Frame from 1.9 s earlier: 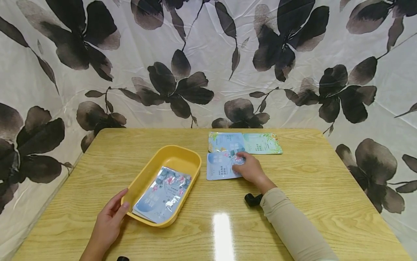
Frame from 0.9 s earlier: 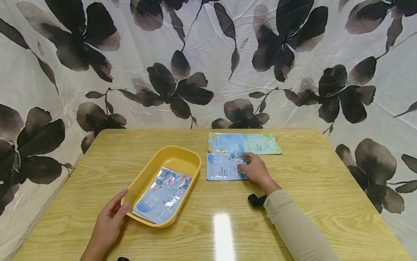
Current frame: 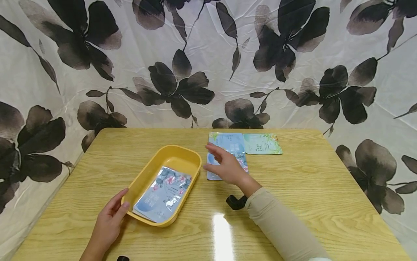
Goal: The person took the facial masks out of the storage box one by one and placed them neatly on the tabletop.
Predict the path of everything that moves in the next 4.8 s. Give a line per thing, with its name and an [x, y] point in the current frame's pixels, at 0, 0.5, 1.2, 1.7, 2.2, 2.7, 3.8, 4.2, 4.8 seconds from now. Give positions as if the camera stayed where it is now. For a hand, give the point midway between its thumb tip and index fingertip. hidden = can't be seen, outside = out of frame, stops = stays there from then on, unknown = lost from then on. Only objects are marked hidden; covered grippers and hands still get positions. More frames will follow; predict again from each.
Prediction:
blue floral facial mask packet: [164, 194] [164, 194] [164, 194] [161, 194] [162, 194] [162, 192] [170, 178] [199, 163] [234, 156]
right hand: [199, 155] [168, 168] [162, 176] [163, 178] [163, 181] [158, 180] [170, 169] [198, 156] [234, 151]

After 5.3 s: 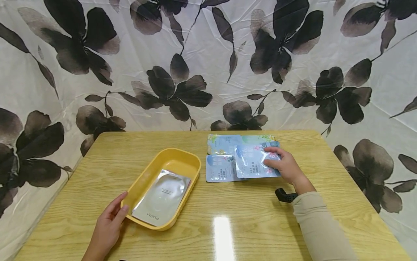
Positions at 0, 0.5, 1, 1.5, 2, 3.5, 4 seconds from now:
blue floral facial mask packet: [257, 160] [274, 164] [271, 166] [266, 166] stops
right hand: [257, 154] [272, 158] [269, 160] [263, 160] [262, 159] [260, 144] [211, 152]

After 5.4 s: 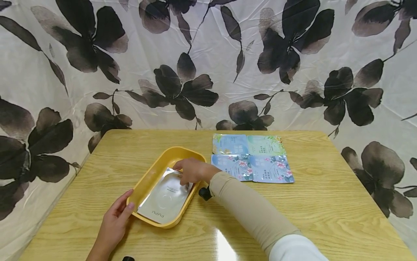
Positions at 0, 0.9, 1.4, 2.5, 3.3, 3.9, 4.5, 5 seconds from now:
silver-green facial mask packet: [166, 196] [167, 194] [165, 195] [177, 177] [233, 170] [244, 182] [235, 193] [234, 196]
right hand: [171, 176] [167, 175] [163, 182] [185, 167] [239, 167] [249, 179] [240, 188] [239, 191]

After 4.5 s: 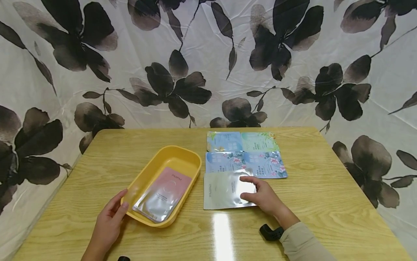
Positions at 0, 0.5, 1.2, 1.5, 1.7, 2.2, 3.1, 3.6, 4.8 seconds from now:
silver-green facial mask packet: [229, 190] [229, 193] [232, 195] [231, 193] [230, 194] [231, 194] [230, 194] [219, 200] [219, 200]
right hand: [234, 185] [233, 188] [233, 190] [233, 189] [233, 189] [234, 187] [243, 182] [242, 171] [161, 175]

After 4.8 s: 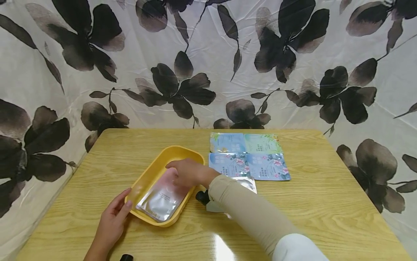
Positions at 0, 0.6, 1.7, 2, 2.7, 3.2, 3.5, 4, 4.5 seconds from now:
pink and silver facial mask packet: [165, 194] [164, 195] [168, 189] [173, 183] [188, 167] [200, 154] [217, 152] [260, 164] [283, 180]
right hand: [164, 174] [169, 177] [170, 172] [173, 168] [195, 156] [210, 149] [228, 149] [269, 163] [291, 177]

